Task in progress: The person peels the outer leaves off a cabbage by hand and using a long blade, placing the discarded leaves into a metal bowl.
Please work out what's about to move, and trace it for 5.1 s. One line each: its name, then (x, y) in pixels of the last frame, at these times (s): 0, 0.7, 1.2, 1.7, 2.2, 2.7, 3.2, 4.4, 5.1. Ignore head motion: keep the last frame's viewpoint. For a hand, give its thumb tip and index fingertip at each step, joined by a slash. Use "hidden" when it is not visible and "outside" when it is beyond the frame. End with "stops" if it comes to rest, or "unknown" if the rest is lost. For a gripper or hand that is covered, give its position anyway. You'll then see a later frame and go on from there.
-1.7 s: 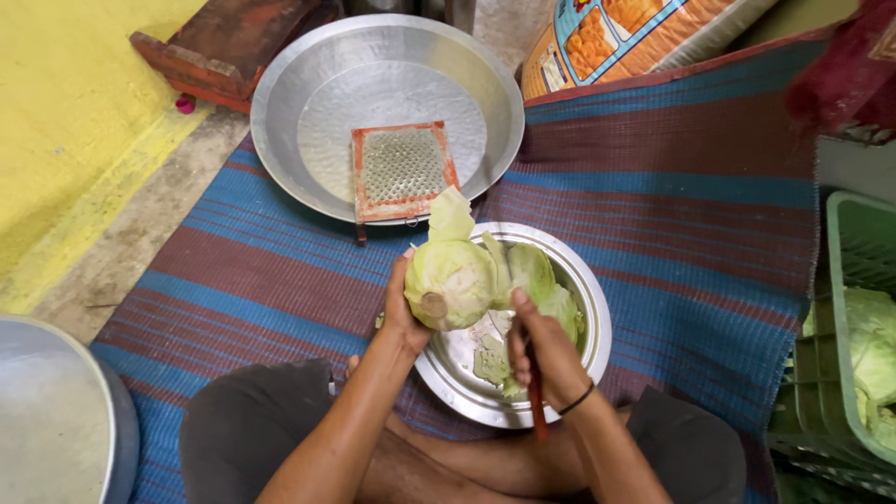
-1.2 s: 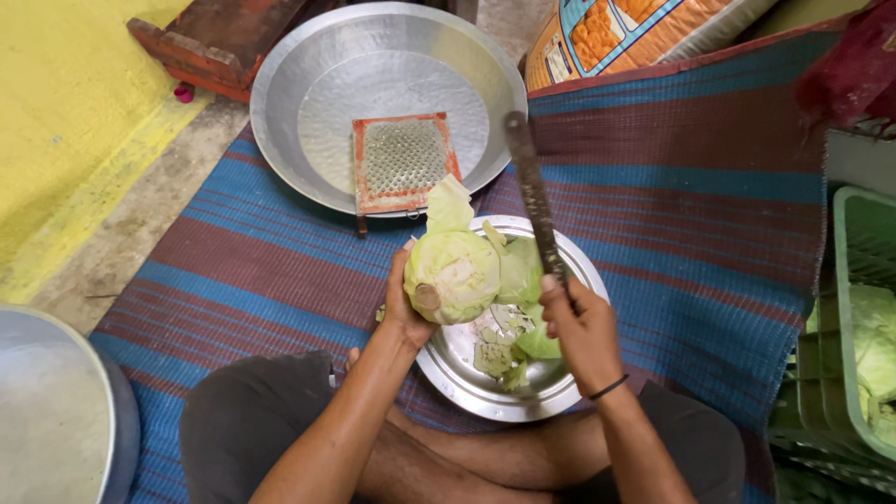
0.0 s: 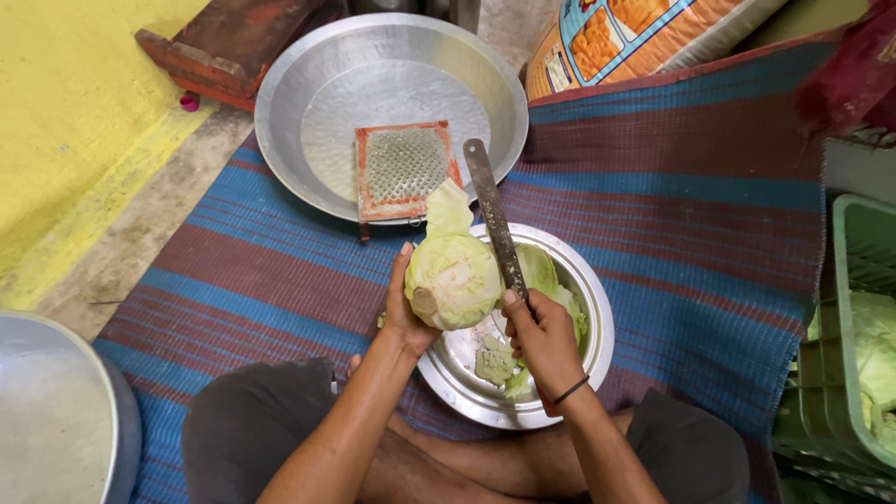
long blade with red handle: (500, 241) (495, 243) (473, 253) (494, 258) (487, 250) (482, 243) (433, 312) (532, 232) (546, 244)
right hand: (510, 295)/(506, 320) (483, 298)/(491, 319) (485, 304)/(499, 338) (499, 319)/(523, 334) (486, 312)/(496, 331) (484, 292)/(499, 337) (464, 355)/(488, 364) (503, 307)/(511, 303) (511, 297)/(519, 294)

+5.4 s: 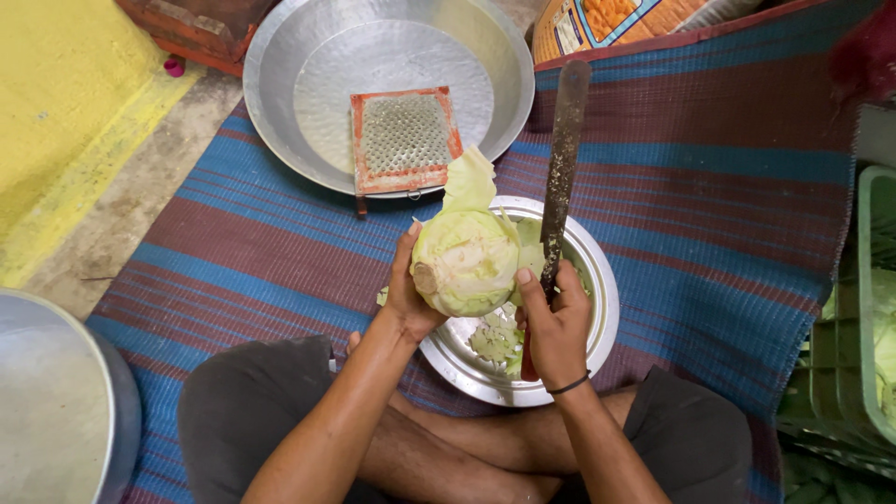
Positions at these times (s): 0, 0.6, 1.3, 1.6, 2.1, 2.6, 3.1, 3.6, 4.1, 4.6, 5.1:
cabbage head: (465, 262) (469, 264) (501, 249) (503, 254) (479, 251) (458, 240) (451, 239) (447, 241) (448, 243) (451, 244) (450, 255)
long blade with red handle: (554, 220) (556, 224) (563, 255) (563, 255) (579, 231) (528, 186) (474, 205) (472, 231) (435, 220) (438, 225) (471, 206)
left hand: (412, 223)/(471, 219) (412, 224)/(472, 221) (464, 255)/(469, 213) (469, 279)/(475, 209) (441, 239)/(467, 222) (438, 232)/(424, 215) (432, 228)/(424, 214) (408, 227)/(435, 212) (377, 224)/(436, 209) (381, 226)/(437, 211) (404, 230)/(447, 220)
right hand: (523, 272)/(525, 270) (528, 273)/(527, 273) (548, 284)/(537, 273) (542, 293)/(536, 284) (567, 255)/(549, 262) (525, 279)/(527, 284) (502, 282)/(512, 281) (477, 278)/(485, 289) (463, 304)/(474, 300) (457, 307)/(472, 312) (463, 288)/(483, 257)

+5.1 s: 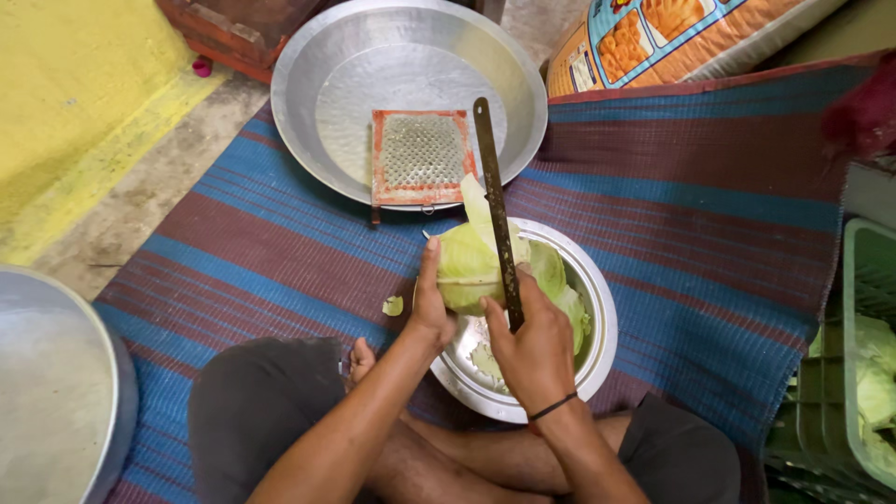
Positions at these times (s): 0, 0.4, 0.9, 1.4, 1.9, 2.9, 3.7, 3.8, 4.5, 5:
cabbage head: (472, 269) (460, 260) (467, 259) (482, 282) (512, 268) (517, 278) (520, 289) (518, 284) (485, 246) (472, 233)
long blade with red handle: (500, 224) (504, 253) (515, 261) (523, 261) (571, 231) (553, 233) (609, 247) (604, 276) (613, 283) (604, 280)
bunch of torn cabbage leaves: hidden hidden hidden hidden hidden hidden (559, 330) (549, 326) (539, 292) (531, 291)
left hand: (428, 241)/(468, 236) (425, 243)/(437, 229) (430, 242)/(439, 228) (441, 245)/(491, 248) (509, 302)/(489, 229) (538, 335)/(525, 261) (470, 277)/(521, 273) (464, 272)/(515, 261) (423, 240)/(493, 237) (419, 234)/(481, 227)
right hand: (486, 300)/(506, 272) (470, 294)/(495, 263) (472, 282)/(491, 262) (495, 282)/(503, 293) (540, 233)/(542, 248) (528, 219)/(523, 226) (588, 232)/(581, 254) (604, 247)/(578, 277) (570, 299)/(577, 283) (575, 308)/(578, 288)

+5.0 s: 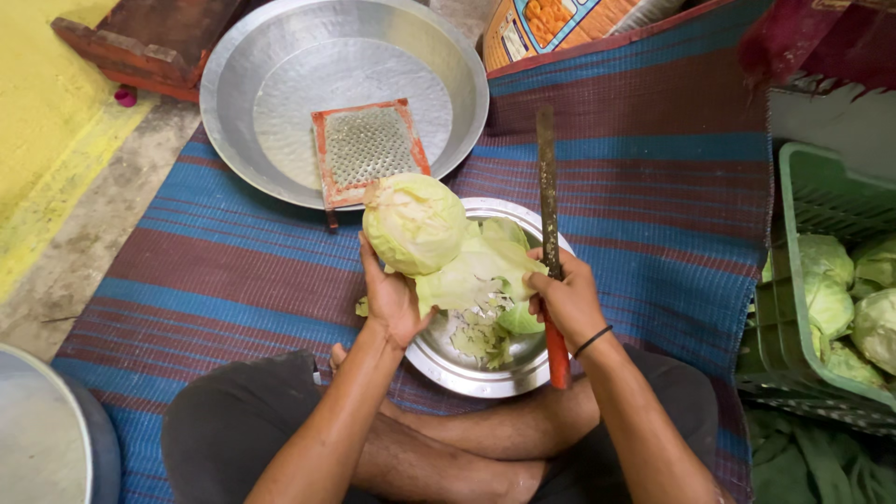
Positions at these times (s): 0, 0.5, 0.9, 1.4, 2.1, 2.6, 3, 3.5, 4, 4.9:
cabbage head: (414, 224) (408, 233) (420, 253) (424, 259) (438, 287) (123, 396) outside outside outside (281, 285)
long blade with red handle: (550, 246) (620, 209) (511, 245) (454, 209) (538, 139) (208, 150) outside outside (31, 495) (353, 263)
bunch of torn cabbage leaves: (483, 270) (550, 221) (488, 259) (459, 325) (488, 198) (248, 202) outside outside outside outside
left hand: (359, 235)/(423, 217) (356, 234)/(428, 214) (377, 240)/(447, 230) (387, 248)/(448, 236) (361, 276)/(449, 246) outside/(105, 342) outside outside outside (291, 330)/(218, 236)
right hand: (527, 279)/(528, 259) (586, 228)/(588, 216) (492, 269)/(490, 253) (452, 314)/(450, 281) (482, 197)/(486, 187) (172, 243)/(174, 207) outside outside outside (369, 246)/(318, 246)

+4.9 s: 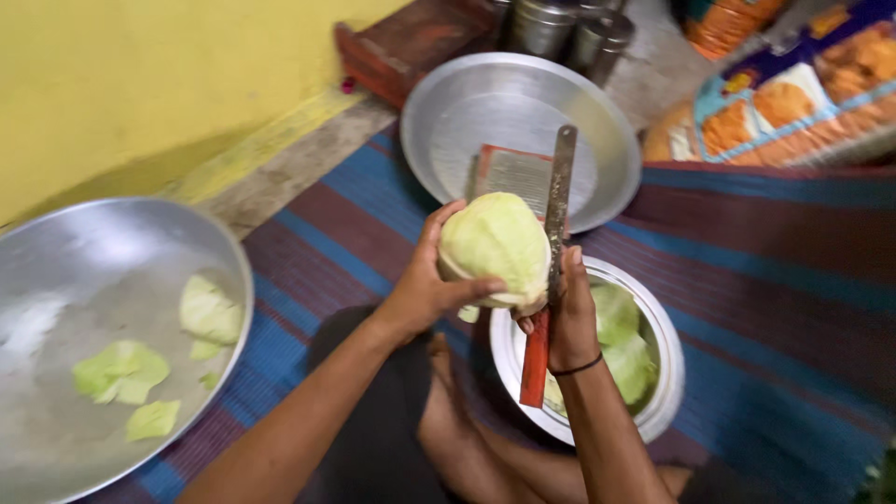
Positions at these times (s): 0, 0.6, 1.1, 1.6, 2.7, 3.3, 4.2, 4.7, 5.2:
cabbage head: (494, 252) (586, 278) (592, 289) (589, 280) (560, 266) (547, 282) (555, 269) (551, 264) (546, 254)
long blade with red handle: (552, 259) (669, 289) (675, 284) (671, 289) (576, 242) (564, 264) (576, 244) (570, 248) (591, 225)
left hand: (499, 285)/(463, 201) (537, 244)/(585, 259) (556, 259)/(594, 269) (550, 256)/(588, 261) (561, 271)/(537, 235) (525, 250)/(548, 253) (525, 230)/(569, 240) (517, 231)/(555, 236) (507, 231)/(540, 232)
right hand: (577, 250)/(526, 237) (613, 320)/(654, 283) (642, 294)/(657, 273) (652, 296)/(655, 277) (610, 296)/(618, 302) (601, 294)/(612, 316) (596, 274)/(613, 292) (579, 280)/(594, 302) (571, 293)/(608, 290)

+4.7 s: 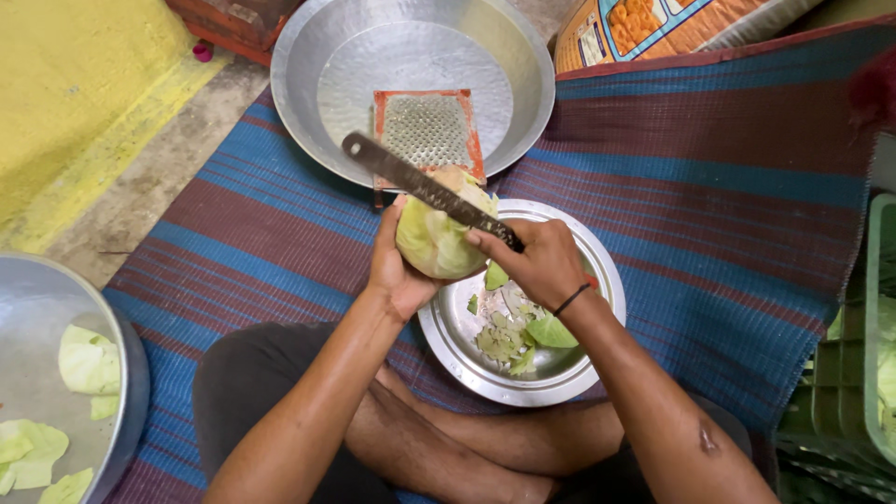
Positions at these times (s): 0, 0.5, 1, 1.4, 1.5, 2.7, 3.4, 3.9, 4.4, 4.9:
cabbage head: (445, 225) (438, 214) (436, 217) (424, 204) (423, 205) (390, 224) (455, 247) (452, 234) (462, 230) (477, 236)
long blade with red handle: (455, 206) (470, 174) (479, 156) (443, 264) (508, 243) (330, 82) (507, 208) (488, 204) (500, 245) (501, 223)
large pale cabbage leaf: hidden hidden hidden (443, 282) (464, 262) outside (100, 373) stops
left hand: (395, 199)/(443, 192) (385, 201)/(427, 190) (400, 204)/(422, 187) (369, 193)/(417, 173) (365, 193)/(412, 177) (320, 204)/(389, 174) (405, 200)/(474, 205) (401, 201)/(456, 195) (415, 202)/(458, 199) (436, 207)/(481, 208)
right hand: (470, 242)/(497, 258) (465, 258)/(507, 243) (457, 229)/(470, 204) (484, 305)/(477, 276) (500, 291)/(493, 265) outside (472, 280)/(507, 263) (473, 258)/(490, 286) (479, 256)/(490, 300) (493, 267)/(503, 300)

